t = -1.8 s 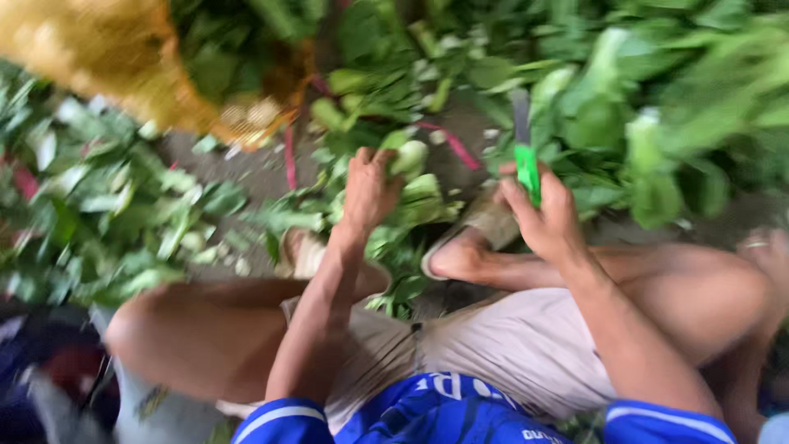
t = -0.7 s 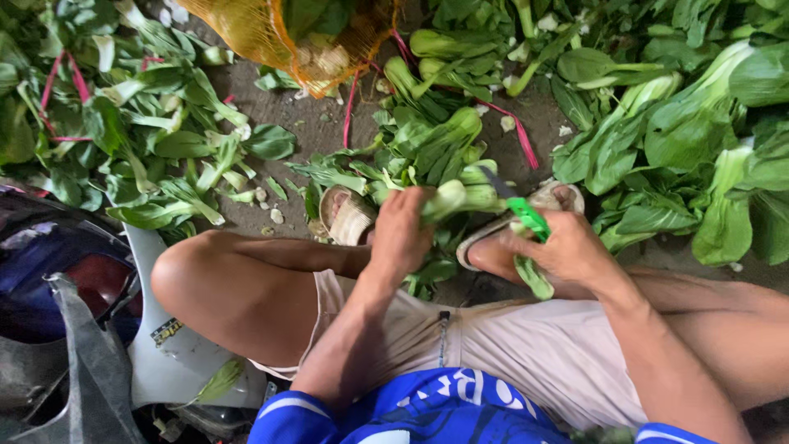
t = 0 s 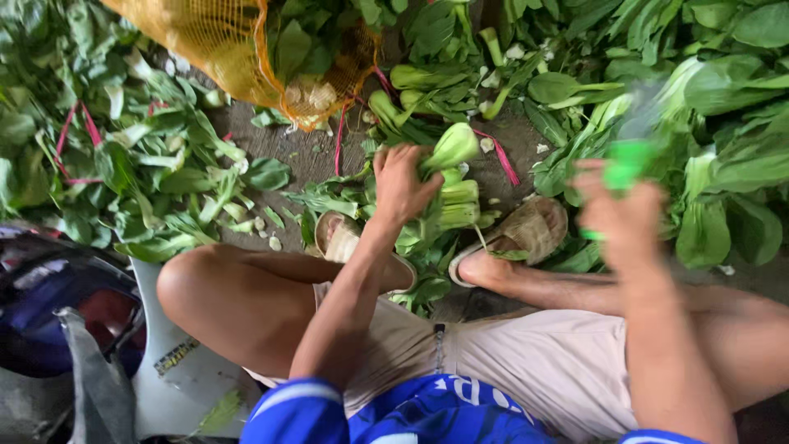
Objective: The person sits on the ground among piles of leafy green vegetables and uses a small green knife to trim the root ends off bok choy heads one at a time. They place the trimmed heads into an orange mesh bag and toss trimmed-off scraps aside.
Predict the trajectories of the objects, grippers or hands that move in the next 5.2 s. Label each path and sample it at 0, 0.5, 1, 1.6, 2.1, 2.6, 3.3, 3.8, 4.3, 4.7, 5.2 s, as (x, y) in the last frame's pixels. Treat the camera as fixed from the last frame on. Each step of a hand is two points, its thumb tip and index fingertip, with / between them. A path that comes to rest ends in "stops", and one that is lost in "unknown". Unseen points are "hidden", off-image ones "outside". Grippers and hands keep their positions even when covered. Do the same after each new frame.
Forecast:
green-handled knife: (631, 154) (504, 221) (492, 235) (709, 165) (612, 176) (564, 195) (495, 221) (479, 217) (497, 198) (571, 180) (681, 175)
bok choy head: (448, 150) (462, 223) (457, 223) (579, 199) hidden hidden hidden hidden hidden hidden hidden
bok choy head: hidden (414, 171) (414, 171) (414, 171) (435, 178) (443, 182) (450, 232) (418, 209) (429, 236) (488, 237) hidden
bok choy head: hidden hidden hidden (435, 238) (435, 238) (435, 238) (435, 238) (435, 238) (447, 237) (452, 237) (455, 237)
left hand: (438, 177)/(429, 154) (467, 251)/(458, 195) (468, 253)/(459, 211) (406, 187)/(368, 168) (468, 209)/(464, 181) (442, 181)/(446, 154) (448, 259)/(442, 203) (421, 238)/(399, 209) (434, 264)/(425, 226) (414, 213)/(418, 202) (465, 248)/(468, 222)
right hand: (593, 178)/(601, 157) (479, 257)/(491, 217) (511, 230)/(517, 211) (633, 206)/(634, 194) (578, 202)/(573, 191) (691, 184)/(696, 164) (466, 262)/(483, 224) (464, 244)/(480, 212) (494, 212)/(505, 197) (550, 218)/(557, 202) (670, 190)/(643, 179)

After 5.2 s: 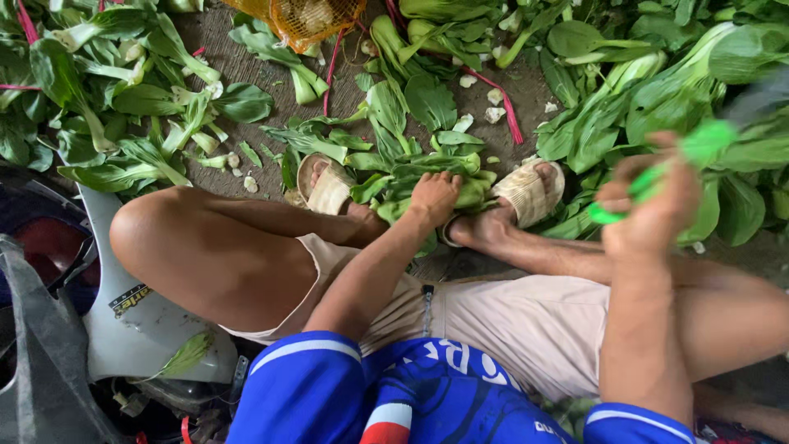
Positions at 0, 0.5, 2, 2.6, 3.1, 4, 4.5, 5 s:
green-handled knife: (703, 146) (513, 205) (736, 201) (500, 172) (512, 177) (538, 189) (501, 190) (629, 145)
bok choy head: (441, 164) hidden (458, 174) (469, 186) hidden hidden hidden hidden
bok choy head: hidden hidden hidden hidden (474, 172) (462, 165) (465, 175) (565, 164)
left hand: (454, 207)/(460, 180) (458, 220)/(462, 167) (448, 165)/(452, 143) (467, 207)/(474, 163) (439, 185)/(443, 160) (455, 192)/(448, 161) (465, 197)/(454, 170) (488, 209)/(482, 167)
right hand: (689, 160)/(660, 147) (518, 206)/(536, 190) (744, 167)/(735, 159) (476, 211)/(493, 168) outside (511, 212)/(535, 185) (503, 202)/(518, 189) (584, 173)/(598, 155)

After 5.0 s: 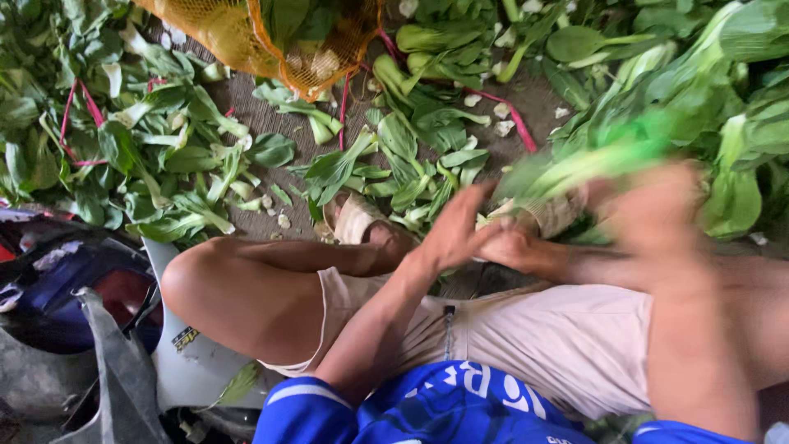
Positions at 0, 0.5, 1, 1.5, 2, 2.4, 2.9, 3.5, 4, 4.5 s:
green-handled knife: (641, 142) (697, 116) (651, 106) (548, 139) (504, 194) (524, 201) (530, 174) (628, 166) (749, 155) (691, 107)
handful of loose leaves: (425, 187) (419, 178) (219, 148) (251, 164) (251, 164) (251, 164) (251, 164) hidden hidden hidden
bok choy head: (402, 89) (402, 89) (402, 89) (421, 102) (477, 209) (462, 192) (453, 206) hidden hidden hidden
bok choy head: hidden (442, 62) (442, 62) (442, 62) (442, 62) (442, 62) (442, 62) (442, 62) (442, 62) (443, 89)
left hand: (505, 224)/(493, 182) (434, 239)/(446, 201) (294, 131)/(276, 102) (439, 129)/(409, 101) (467, 216)/(465, 176) (443, 215)/(444, 186) (448, 222)/(447, 186) (469, 214)/(488, 159) (370, 124)/(351, 93) (426, 86)/(420, 70)
right hand: (595, 178)/(611, 156) (653, 134)/(660, 112) (605, 128)/(611, 112) (524, 154)/(525, 148) (456, 241)/(482, 191) (470, 247)/(494, 215) (519, 197)/(539, 180) outside (738, 120)/(730, 119) (634, 141)/(646, 112)

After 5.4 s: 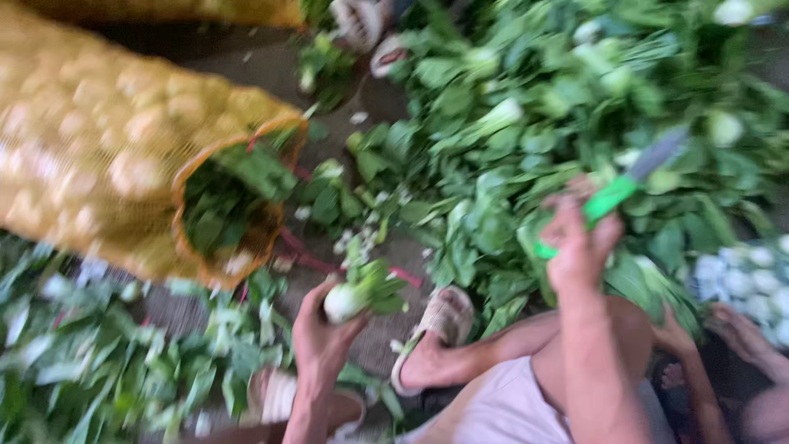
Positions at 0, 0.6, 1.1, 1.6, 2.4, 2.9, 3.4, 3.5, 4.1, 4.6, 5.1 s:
green-handled knife: (614, 194) (411, 303) (431, 275) (423, 248) (412, 209) (395, 259) (373, 321) (374, 322) (391, 287) (391, 308) (539, 247)
bok choy head: (357, 294) (369, 312) (366, 317) hidden hidden hidden hidden hidden hidden hidden hidden
bok choy head: hidden hidden hidden hidden (391, 264) (366, 331) (344, 330) (348, 332) (352, 351) (367, 341) hidden
large green leaf: hidden hidden hidden hidden (426, 221) (398, 275) hidden hidden hidden hidden hidden
left hand: (368, 314)/(340, 282) (390, 321)/(366, 293) (385, 330)/(368, 305) (376, 264)/(354, 247) (395, 314)/(377, 278) (359, 362)/(349, 318) (347, 365)/(348, 348) (351, 367)/(350, 349) (350, 380)/(352, 355) (360, 329)/(363, 315) (350, 306)/(341, 300)
right hand: (565, 204)/(573, 190) (397, 317)/(396, 293) (412, 292)/(418, 275) unknown

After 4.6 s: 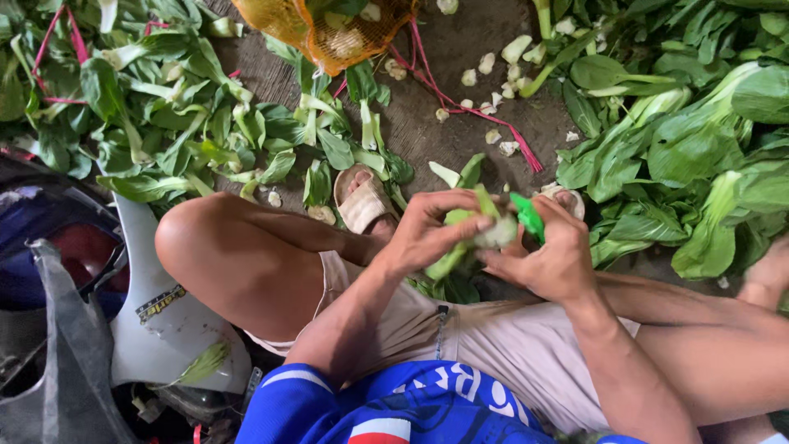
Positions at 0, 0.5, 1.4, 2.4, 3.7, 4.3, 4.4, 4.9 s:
green-handled knife: (526, 212) (761, 224) (607, 13) hidden (669, 141) (651, 132) stops
bunch of small bok choy: hidden hidden hidden hidden outside outside outside (478, 74)
left hand: (479, 219)/(488, 204) (459, 166)/(450, 153) (406, 117)/(386, 70) (459, 205)/(468, 183) outside outside outside (455, 136)/(430, 96)
right hand: (488, 253)/(514, 211) (744, 217)/(718, 211) (553, 60)/(557, 47) unknown

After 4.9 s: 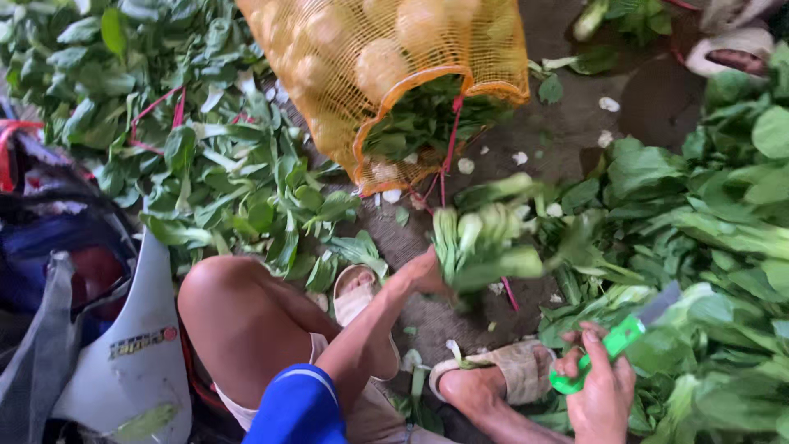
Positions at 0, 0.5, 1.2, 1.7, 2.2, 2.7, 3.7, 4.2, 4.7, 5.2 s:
green-handled knife: (623, 337) (624, 324) (550, 333) (538, 403) (576, 347) outside (537, 373) (529, 365) (575, 363) (688, 375)
bunch of small bok choy: (483, 244) (469, 274) (469, 274) (469, 274) (469, 274) (469, 274) (469, 274) (469, 274) (469, 274) (504, 271)
large bok choy head: hidden (412, 87) (483, 312) (480, 358) (453, 391) (651, 336) hidden hidden hidden hidden
bok choy head: hidden hidden hidden hidden hidden hidden (476, 314) (469, 343) (497, 389) hidden
left hand: (456, 278)/(443, 237) (419, 95)/(395, 71) (475, 338)/(471, 270) (455, 396)/(477, 336) (418, 418)/(453, 369) (497, 268)/(494, 232) (469, 346)/(476, 297) (448, 375)/(464, 338) (458, 338)/(461, 331) (504, 277)/(500, 247)
right hand: (590, 338)/(586, 328) (594, 324)/(588, 314) (484, 367)/(533, 313) (505, 410)/(535, 371) (569, 358)/(588, 360) (691, 395)/(711, 380) (522, 377)/(541, 361) (537, 372)/(548, 358) (568, 391)/(586, 379) (641, 370)/(638, 361)

